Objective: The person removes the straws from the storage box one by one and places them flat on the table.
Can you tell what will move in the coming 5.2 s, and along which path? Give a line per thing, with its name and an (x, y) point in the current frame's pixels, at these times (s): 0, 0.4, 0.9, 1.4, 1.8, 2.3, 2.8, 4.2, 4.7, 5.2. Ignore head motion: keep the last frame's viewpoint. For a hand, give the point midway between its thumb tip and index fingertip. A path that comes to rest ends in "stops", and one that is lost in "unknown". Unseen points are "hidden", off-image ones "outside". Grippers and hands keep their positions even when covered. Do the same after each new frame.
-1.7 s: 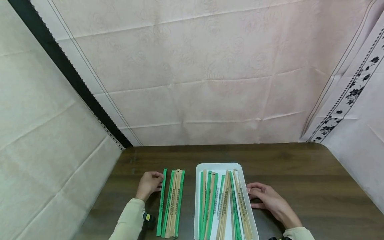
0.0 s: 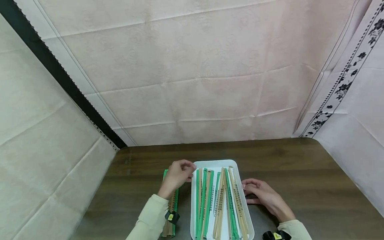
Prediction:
tan wrapped straw: (218, 203) (218, 203) (219, 203) (215, 199) (197, 187) (160, 196) (156, 203) hidden (163, 202) (163, 202)
left hand: (193, 167) (216, 172) (221, 181) (214, 172) (195, 160) (163, 170) (158, 180) (207, 166) (227, 179) (227, 180)

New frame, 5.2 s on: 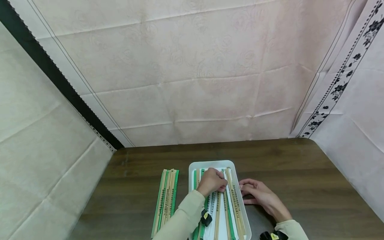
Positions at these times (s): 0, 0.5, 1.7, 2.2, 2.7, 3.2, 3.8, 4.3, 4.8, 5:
white wrapped straw: (226, 203) (215, 195) (166, 200) (163, 202) stops
left hand: (224, 181) (214, 171) (166, 179) (165, 177) (194, 167) (218, 175) (222, 182) (218, 179) (214, 178) (216, 180)

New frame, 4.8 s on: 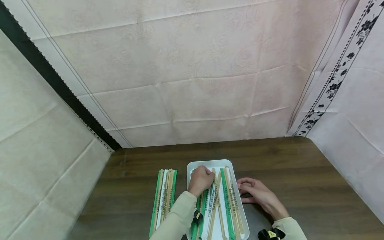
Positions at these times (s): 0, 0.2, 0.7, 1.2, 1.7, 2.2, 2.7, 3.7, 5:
tan wrapped straw: (219, 203) (219, 204) (211, 203) (186, 192) (165, 200) stops
green wrapped straw: (227, 203) (227, 203) (227, 203) (227, 203) (227, 203) (227, 203) (227, 203) (226, 203) (173, 191)
left hand: (212, 177) (214, 179) (209, 174) (185, 164) (165, 173) (168, 170) (202, 167) (223, 180) (173, 167)

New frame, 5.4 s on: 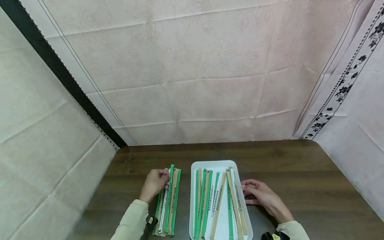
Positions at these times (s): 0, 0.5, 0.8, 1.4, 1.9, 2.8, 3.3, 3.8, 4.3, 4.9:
tan wrapped straw: (235, 204) (235, 204) (235, 204) (235, 204) (235, 204) (223, 201) (202, 187) (165, 188) (162, 198) (162, 200)
left hand: (168, 176) (171, 172) (187, 164) (220, 174) (228, 183) (222, 177) (196, 165) (172, 166) (163, 176) (165, 175)

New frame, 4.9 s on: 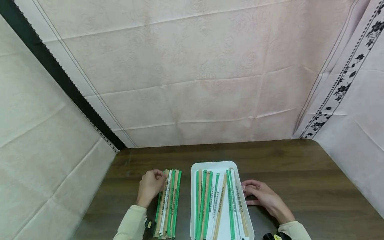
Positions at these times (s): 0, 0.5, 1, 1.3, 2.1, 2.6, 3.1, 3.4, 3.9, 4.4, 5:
green wrapped straw: (202, 204) (202, 204) (202, 204) (202, 204) (205, 202) (193, 196) (169, 198) (163, 200) stops
left hand: (165, 177) (191, 171) (204, 177) (200, 179) (204, 173) (187, 167) (165, 170) (163, 174) (163, 174) (182, 166) (213, 170)

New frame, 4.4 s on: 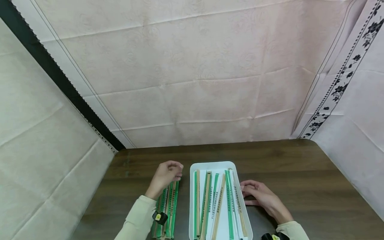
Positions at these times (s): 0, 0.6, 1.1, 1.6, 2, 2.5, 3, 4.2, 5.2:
white wrapped straw: (214, 205) (214, 205) (214, 205) (213, 207) (212, 205) (197, 196) (170, 197) (157, 203) (158, 203)
left hand: (181, 166) (212, 170) (217, 185) (215, 185) (213, 180) (194, 172) (170, 173) (157, 179) (216, 178)

